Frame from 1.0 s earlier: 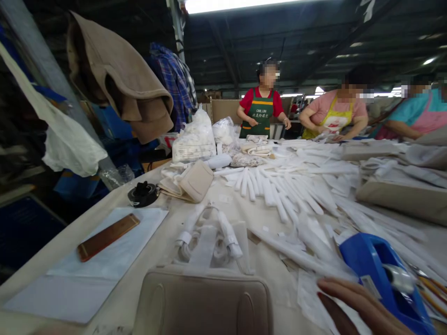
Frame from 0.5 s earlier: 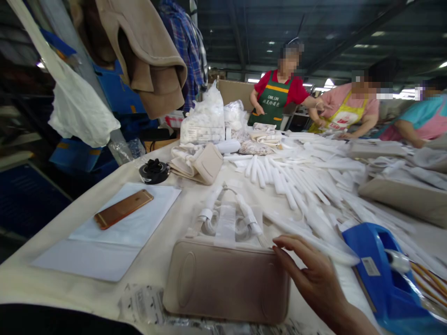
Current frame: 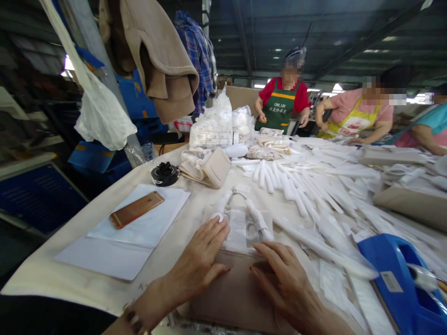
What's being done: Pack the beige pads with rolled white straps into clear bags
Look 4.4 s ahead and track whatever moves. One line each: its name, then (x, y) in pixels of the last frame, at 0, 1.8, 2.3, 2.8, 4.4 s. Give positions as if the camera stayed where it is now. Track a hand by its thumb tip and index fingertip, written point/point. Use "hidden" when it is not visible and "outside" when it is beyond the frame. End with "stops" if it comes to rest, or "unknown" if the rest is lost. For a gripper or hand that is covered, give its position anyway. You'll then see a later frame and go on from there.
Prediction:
beige pad with rolled white straps: (236, 279) (243, 271) (247, 272) (246, 265) (240, 253)
long translucent white foam strip: (321, 248) (327, 263) (321, 262) (316, 262) hidden
left hand: (219, 265)/(230, 230) (279, 248)/(278, 240) (208, 207)/(200, 209) (209, 239)/(209, 238) (214, 241)/(217, 228)

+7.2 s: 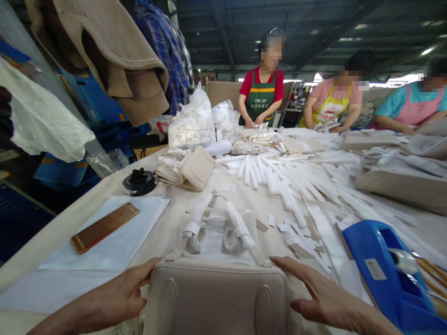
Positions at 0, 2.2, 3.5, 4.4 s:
beige pad with rolled white straps: (217, 293) (216, 282) (221, 273) (217, 285)
white tissue paper band: (213, 237) (213, 237) (217, 254) (214, 258)
left hand: (150, 309)/(176, 272) (177, 280)/(182, 255) (206, 272)/(216, 264) (205, 294)/(217, 281)
right hand: (297, 310)/(272, 261) (257, 272)/(264, 246) (230, 283)/(213, 271) (226, 283)/(216, 277)

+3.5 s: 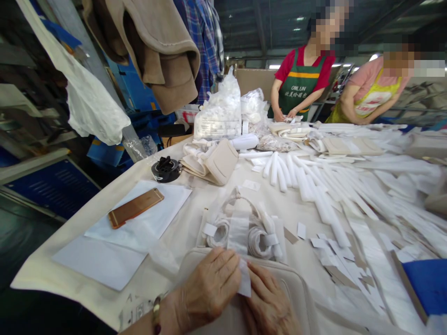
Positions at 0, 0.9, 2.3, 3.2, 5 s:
beige pad with rolled white straps: (244, 284) (239, 296) (240, 294) (243, 299) (244, 295)
white tissue paper band: (241, 261) (237, 264) (238, 265) (237, 268) (232, 288)
left hand: (230, 283)/(240, 273) (226, 304)/(239, 290) outside/(241, 293) outside/(240, 289) outside/(241, 284)
right hand: (252, 296)/(234, 278) (250, 298)/(238, 286) outside outside outside

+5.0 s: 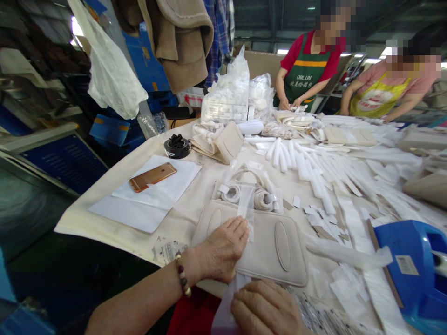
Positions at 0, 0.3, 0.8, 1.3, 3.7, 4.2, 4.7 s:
beige pad with rolled white straps: (251, 237) (248, 230) (246, 234) (248, 228) hidden hidden (248, 232)
white tissue paper band: (244, 228) (246, 246) (245, 231) (246, 226) hidden hidden (245, 222)
left hand: (237, 264)/(249, 231) (242, 263)/(250, 234) (241, 280)/(243, 248) (242, 246)/(243, 249) unknown
right hand: (246, 305)/(231, 312) (255, 245)/(244, 253) (257, 221)/(252, 233) (256, 220)/(249, 227) outside outside (289, 248)/(294, 258)

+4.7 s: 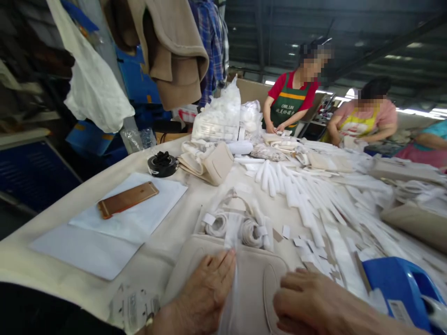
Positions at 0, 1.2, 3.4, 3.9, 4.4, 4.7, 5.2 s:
beige pad with rolled white straps: (234, 274) (220, 266) hidden (233, 277) (227, 273) (225, 271) (230, 267)
white tissue paper band: (232, 261) (231, 253) hidden (231, 252) (236, 249) (230, 249) (232, 238)
left hand: (221, 290)/(239, 262) (232, 289)/(237, 263) unknown
right hand: (282, 311)/(288, 327) (239, 249)/(228, 250) outside unknown

